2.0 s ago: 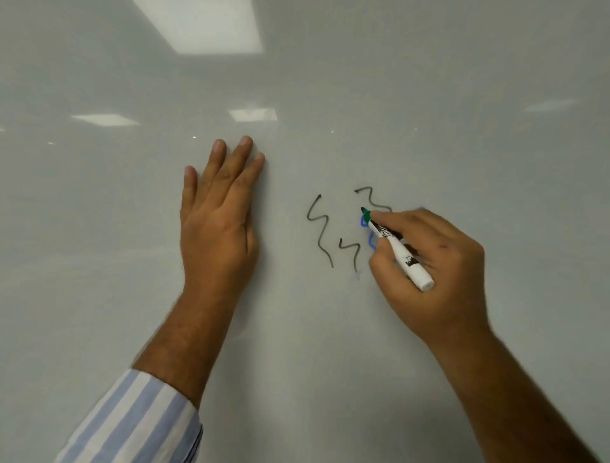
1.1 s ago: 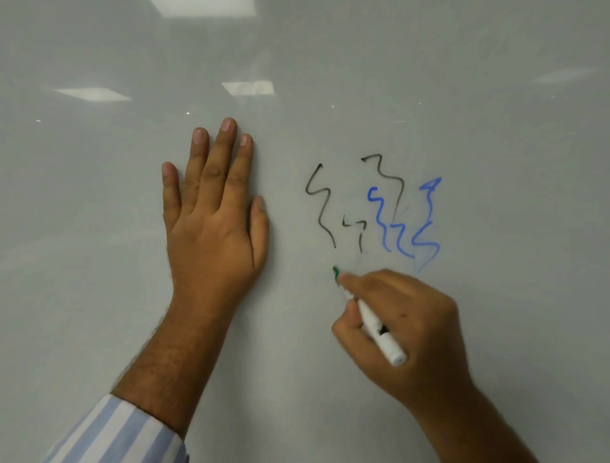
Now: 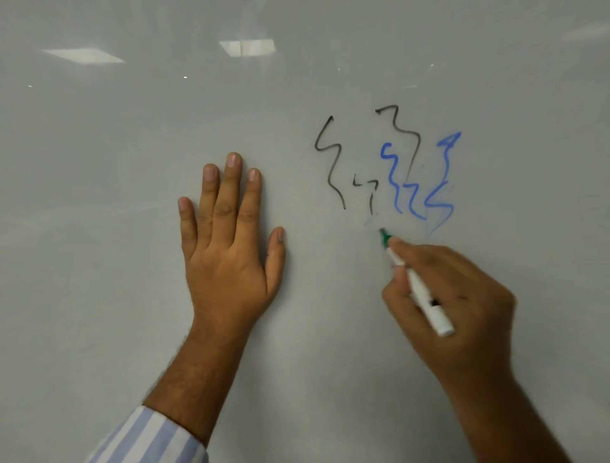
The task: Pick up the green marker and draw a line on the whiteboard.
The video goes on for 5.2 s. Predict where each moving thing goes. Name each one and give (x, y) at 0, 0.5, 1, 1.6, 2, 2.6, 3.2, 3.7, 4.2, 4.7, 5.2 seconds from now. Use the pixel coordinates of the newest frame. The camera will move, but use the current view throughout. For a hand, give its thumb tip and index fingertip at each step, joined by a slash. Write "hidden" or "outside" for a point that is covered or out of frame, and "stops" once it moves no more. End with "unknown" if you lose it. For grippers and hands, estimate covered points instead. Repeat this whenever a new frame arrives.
green marker: (417, 284) (492, 299) (411, 320) (396, 344) (405, 404) outside outside outside outside outside outside
left hand: (270, 224)/(240, 173) (266, 239)/(245, 194) (243, 262)/(250, 215) (282, 351)/(287, 313) (307, 443)/(323, 384) outside outside outside outside outside outside
right hand: (414, 263)/(406, 246) (453, 284)/(442, 271) (402, 298)/(394, 291) (367, 367)/(371, 363) (346, 444)/(344, 444) outside outside outside outside outside outside

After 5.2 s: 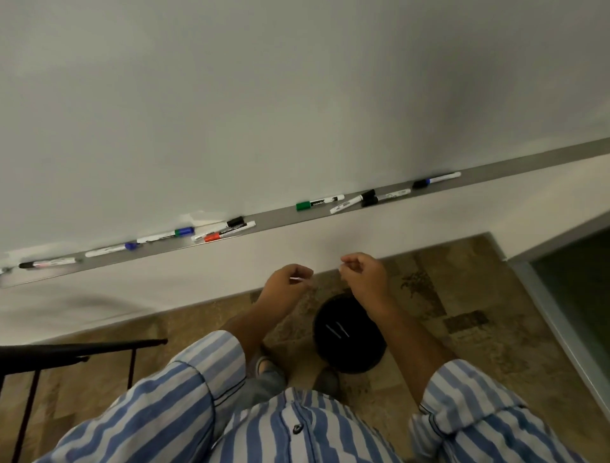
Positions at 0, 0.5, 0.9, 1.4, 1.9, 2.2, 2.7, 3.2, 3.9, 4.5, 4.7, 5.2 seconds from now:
green marker: (319, 202) (319, 202) (319, 202) (313, 204) (330, 168) (313, 160) (220, 61) outside outside outside outside outside
left hand: (310, 285)/(312, 277) (293, 231)/(290, 220) (291, 212)/(285, 204) (293, 216)/(292, 202) (320, 175)/(321, 180) (304, 167)/(297, 174) (38, 65)/(68, 43) unknown
right hand: (343, 268)/(341, 262) (320, 218)/(328, 207) (320, 206)/(335, 191) (324, 200)/(329, 193) (319, 164)/(317, 166) (299, 164)/(297, 163) (187, 38)/(154, 28) unknown

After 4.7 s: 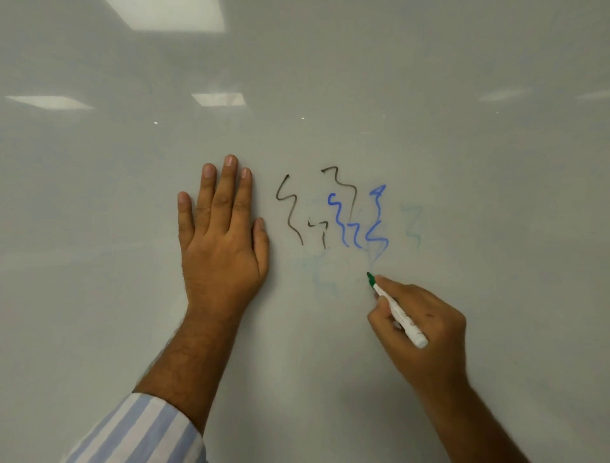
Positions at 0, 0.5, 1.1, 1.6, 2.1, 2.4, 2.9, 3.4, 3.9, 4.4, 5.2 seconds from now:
green marker: (397, 312) (431, 316) (395, 353) (356, 382) (372, 395) (373, 409) outside (444, 459) (540, 443) outside outside
left hand: (250, 218)/(232, 170) (252, 223)/(232, 177) (247, 244)/(237, 196) (253, 264)/(250, 213) (232, 286)/(262, 265) (280, 377)/(291, 358) (329, 442)/(340, 393) (371, 440)/(381, 390) (461, 446)/(466, 385) outside outside
right hand: (385, 300)/(375, 288) (421, 301)/(412, 296) (383, 344)/(371, 333) (350, 369)/(339, 349) (358, 385)/(355, 375) (357, 406)/(351, 390) (376, 460)/(365, 440) (426, 449)/(413, 430) (506, 436)/(495, 422) outside/(552, 462) outside

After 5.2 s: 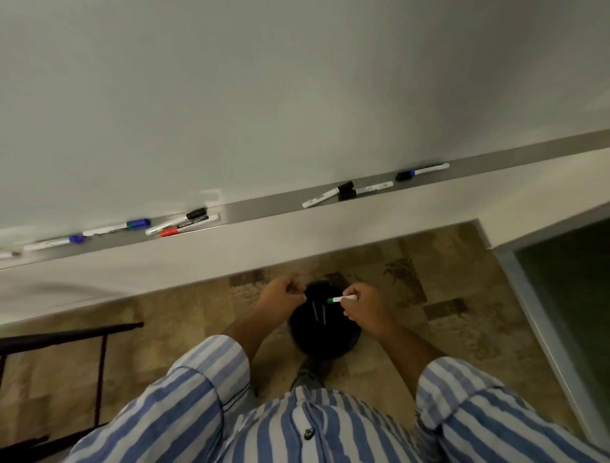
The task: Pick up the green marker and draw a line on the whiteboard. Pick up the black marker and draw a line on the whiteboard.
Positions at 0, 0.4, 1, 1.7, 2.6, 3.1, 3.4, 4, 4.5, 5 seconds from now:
green marker: (342, 299) (323, 306) (323, 306) (323, 306) hidden hidden hidden hidden hidden hidden
black marker: (327, 195) (327, 195) (327, 195) (322, 194) (246, 172) (66, 131) outside hidden hidden hidden
left hand: (302, 301)/(303, 295) (305, 302)/(307, 298) (311, 230)/(305, 215) (305, 217)/(298, 203) (218, 162)/(233, 149) (24, 105)/(46, 98) outside unknown
right hand: (344, 302)/(345, 302) (341, 298)/(346, 295) (342, 215)/(345, 208) (333, 197)/(342, 181) (239, 166)/(235, 181) (42, 117)/(40, 109) outside unknown

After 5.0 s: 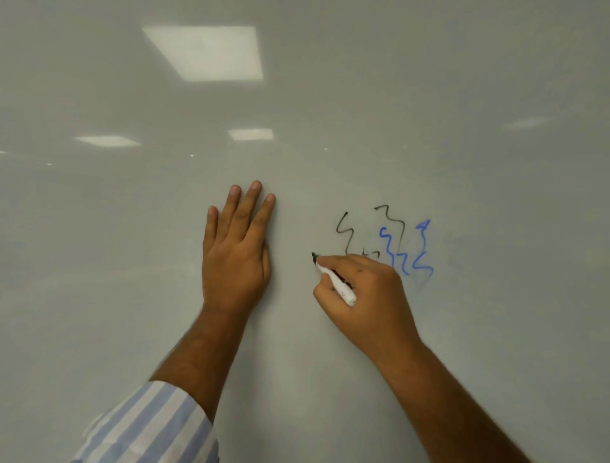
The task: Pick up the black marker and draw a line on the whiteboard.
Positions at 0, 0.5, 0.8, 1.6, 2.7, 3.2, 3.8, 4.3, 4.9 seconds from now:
black marker: (335, 281) (344, 271) (340, 273) (373, 276) (405, 369) (351, 340) (368, 366) (392, 381) outside
left hand: (257, 234)/(262, 194) (263, 240)/(258, 200) (265, 244)/(256, 205) (265, 251)/(253, 212) (274, 290)/(257, 253) (275, 299)/(259, 262) (269, 312)/(262, 273) (249, 322)/(271, 292) (336, 403)/(334, 390)
right hand: (333, 277)/(323, 266) (336, 270)/(324, 255) (332, 275)/(324, 265) (360, 270)/(349, 259) (405, 357)/(397, 347) (357, 333)/(345, 319) (375, 347)/(368, 330) (387, 371)/(377, 364) (378, 457)/(368, 432)

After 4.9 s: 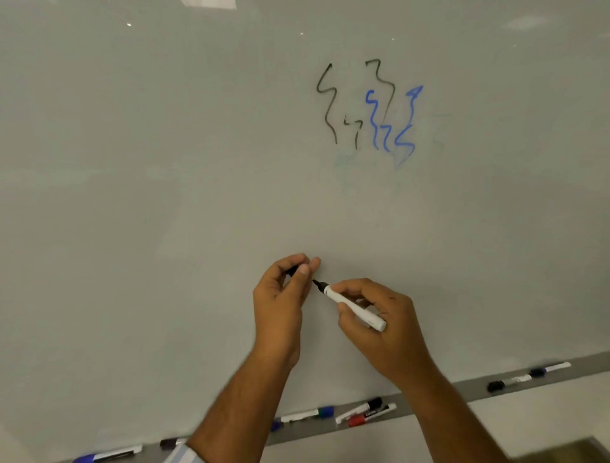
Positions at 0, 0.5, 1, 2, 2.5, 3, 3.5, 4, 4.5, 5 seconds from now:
black marker: (351, 305) (360, 345) (380, 370) outside outside stops
left hand: (306, 271)/(305, 261) (358, 311)/(357, 300) (401, 339)/(406, 319) outside outside outside (493, 429)/(490, 426) (499, 398)/(497, 394) (504, 386)/(485, 380) (511, 387)/(508, 384)
right hand: (342, 307)/(335, 290) (375, 344)/(367, 322) (428, 359)/(415, 344) outside outside outside (528, 447)/(526, 444) (533, 399)/(536, 393) (529, 388)/(529, 372) (528, 389)/(518, 377)

